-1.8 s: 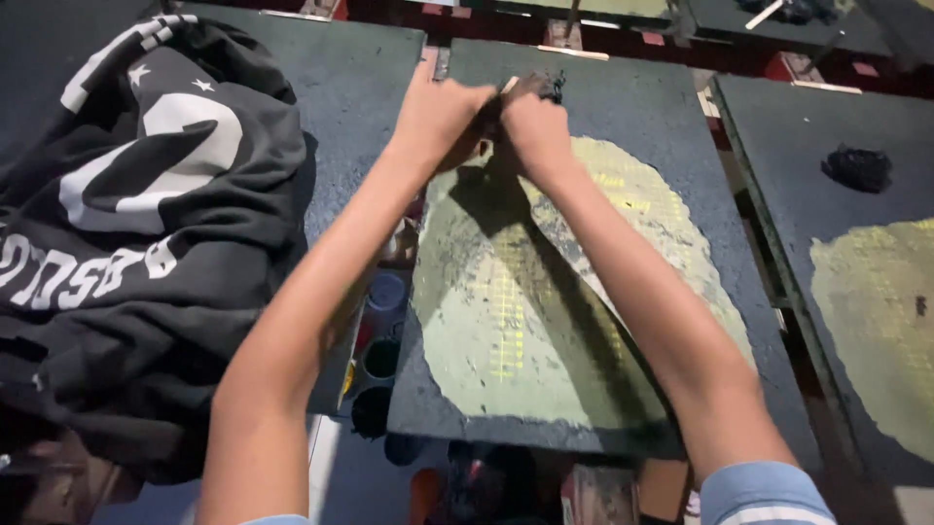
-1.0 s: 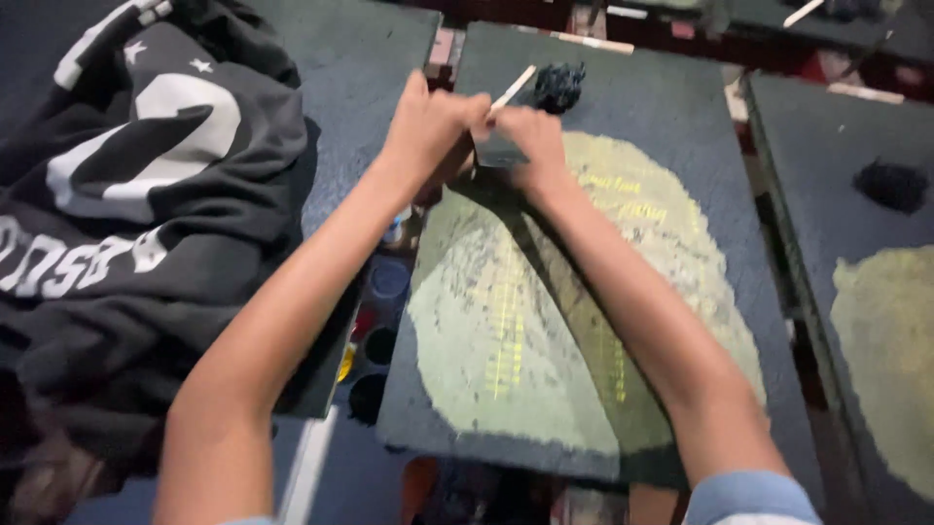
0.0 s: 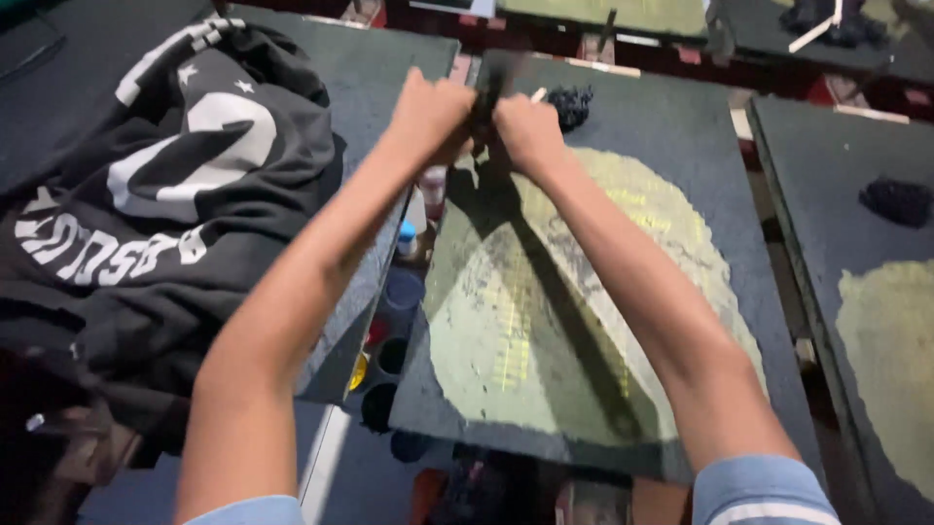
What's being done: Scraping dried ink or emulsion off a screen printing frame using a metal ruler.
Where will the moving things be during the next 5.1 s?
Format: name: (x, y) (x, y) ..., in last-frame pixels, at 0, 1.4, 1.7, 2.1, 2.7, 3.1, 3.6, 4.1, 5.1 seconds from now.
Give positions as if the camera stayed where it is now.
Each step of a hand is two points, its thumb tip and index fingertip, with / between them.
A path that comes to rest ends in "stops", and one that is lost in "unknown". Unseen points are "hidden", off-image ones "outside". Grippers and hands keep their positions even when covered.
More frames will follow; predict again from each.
long metal ruler: (492, 85) (744, 231) (867, 180) (848, 169) (806, 170) (811, 181) (788, 185) stops
left hand: (466, 134)/(465, 116) (588, 234)/(585, 180) (659, 320)/(651, 249) (668, 387)/(667, 305) (662, 380)/(669, 334) (663, 378)/(660, 333) stops
right hand: (501, 120)/(502, 134) (719, 239)/(711, 226) (755, 219)/(754, 211) (728, 212)/(744, 195) (673, 216)/(696, 215) (679, 212)/(698, 211) (656, 221)/(687, 221) (667, 214)/(693, 212) (663, 215)/(691, 215)

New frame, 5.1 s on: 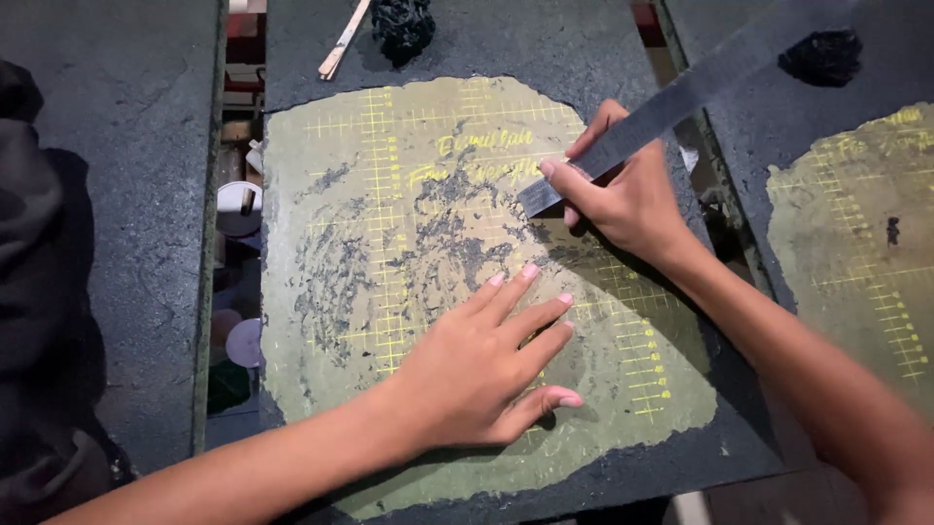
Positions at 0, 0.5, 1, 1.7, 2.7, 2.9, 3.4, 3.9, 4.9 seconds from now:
long metal ruler: (689, 95) (744, 103) (661, 117) (675, 115) (689, 98) (691, 92) (688, 92) (691, 91) (678, 90)
right hand: (541, 165)/(578, 156) (550, 173)/(605, 141) (515, 159)/(535, 158) (516, 173)/(534, 169) (517, 173)/(537, 171) (516, 171)/(537, 172) (516, 170)/(537, 170) (518, 166)/(539, 169) (511, 179)/(524, 175)

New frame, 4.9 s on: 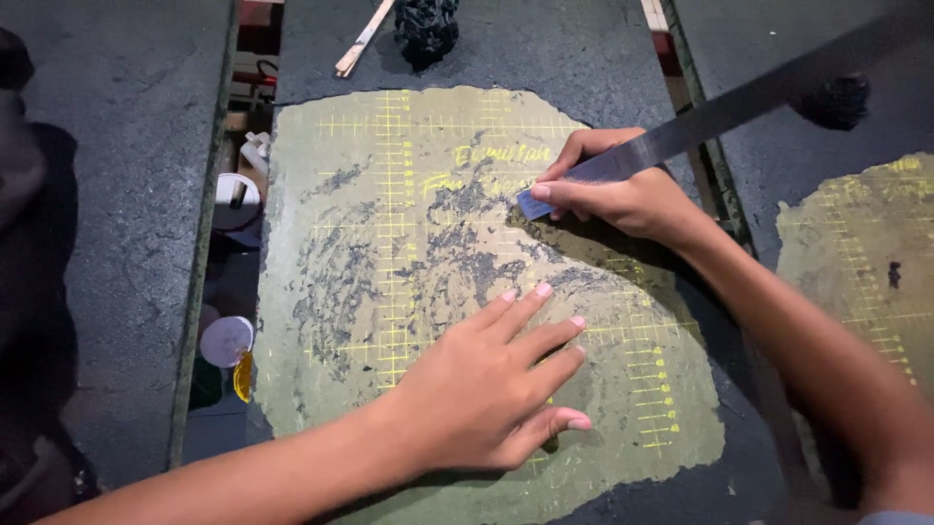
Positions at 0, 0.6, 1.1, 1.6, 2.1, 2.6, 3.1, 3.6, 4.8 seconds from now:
long metal ruler: (715, 120) (715, 123) (713, 116) (789, 88) (680, 33) (630, 8) (544, 60) (552, 86) (547, 89)
left hand: (581, 422)/(576, 355) (584, 423)/(574, 354) (584, 424)/(576, 356) (603, 396)/(599, 344) (546, 240)/(550, 185) (516, 178)/(521, 162) (523, 205)/(516, 190) (527, 217)/(517, 205) (527, 229)/(506, 220)
right hand: (533, 195)/(546, 192) (534, 193)/(549, 193) (535, 193)/(550, 194) (575, 138)/(569, 153) (542, 224)/(567, 211) (531, 190)/(530, 162) (532, 189)/(543, 184) (518, 198)/(537, 198) (529, 209)/(529, 209)

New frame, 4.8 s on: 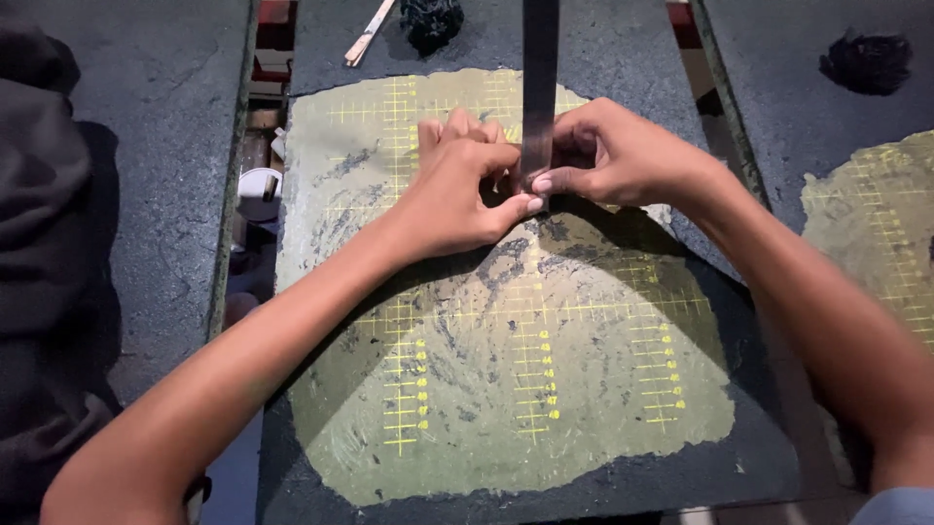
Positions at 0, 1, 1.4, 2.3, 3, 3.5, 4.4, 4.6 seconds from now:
long metal ruler: (540, 66) (546, 71) (544, 63) (618, 10) (593, 31) (565, 64) (576, 66) (587, 61)
left hand: (527, 207)/(505, 199) (539, 220)/(516, 223) (542, 227)/(518, 230) (552, 131)/(549, 82) (578, 169)/(565, 146) (570, 181)/(541, 182) (568, 164)/(549, 177) (565, 169)/(545, 174)
right hand: (524, 187)/(524, 187) (536, 202)/(528, 203) (538, 215)/(537, 216) (544, 178)/(529, 161) (549, 196)/(556, 186) (553, 194)/(558, 192) stops

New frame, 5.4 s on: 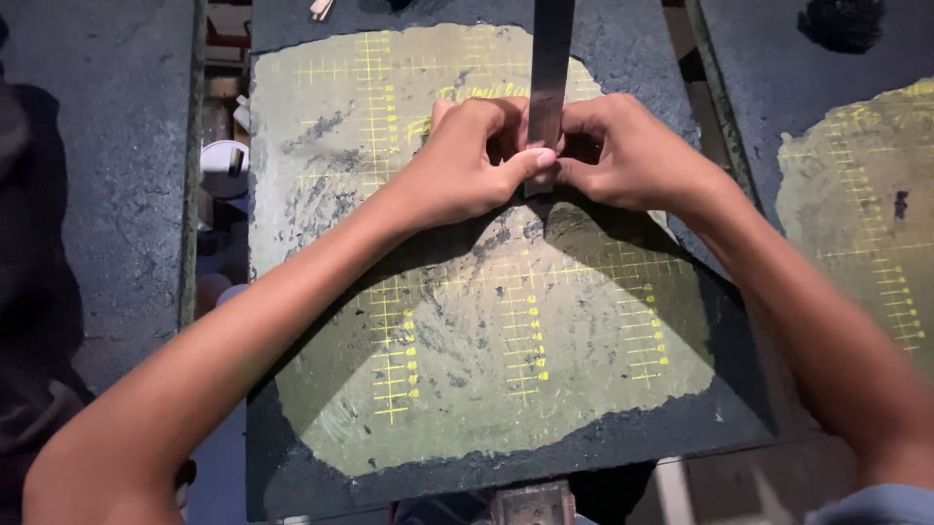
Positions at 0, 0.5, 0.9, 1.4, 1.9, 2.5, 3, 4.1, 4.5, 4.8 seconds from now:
long metal ruler: (550, 51) (568, 27) (568, 18) (557, 42) (579, 14) (774, 29) (793, 58) (724, 80) stops
left hand: (547, 150)/(514, 165) (554, 161)/(531, 164) (556, 145)/(536, 149) (551, 165)/(532, 159) (559, 139)/(540, 142) (488, 53)/(500, 58) (497, 74)/(509, 78) (507, 78)/(509, 89) (511, 79)/(510, 92) (515, 80)/(515, 94)
right hand: (546, 167)/(544, 173) (535, 178)/(546, 173) (533, 161)/(549, 164) (535, 174)/(551, 172) (543, 157)/(553, 158) (606, 160)/(637, 137) (564, 159)/(580, 147) (553, 164)/(591, 156) (546, 170)/(579, 162) (540, 170)/(574, 162)

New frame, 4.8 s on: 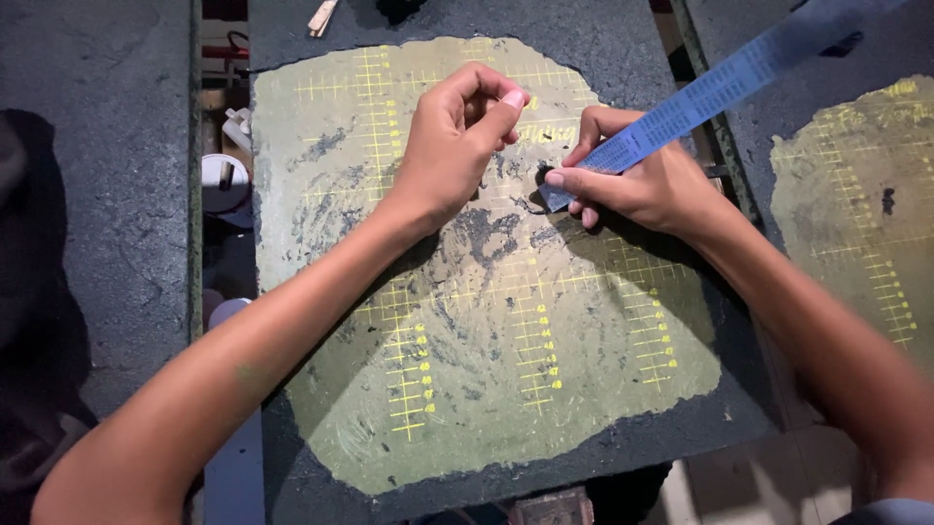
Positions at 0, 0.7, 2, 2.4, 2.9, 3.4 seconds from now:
long metal ruler: (718, 90) (735, 101) (728, 102) (736, 105) (791, 119) (813, 149)
left hand: (521, 95)/(520, 108) (523, 96)/(524, 106) (507, 83)/(514, 92) (504, 80)/(511, 91) (485, 78)/(491, 87) (518, 115)/(521, 97)
right hand: (546, 182)/(579, 172) (541, 183)/(576, 180) (542, 177)/(574, 180) (535, 177)/(567, 179) (611, 96)/(619, 112) (597, 224)/(606, 199)

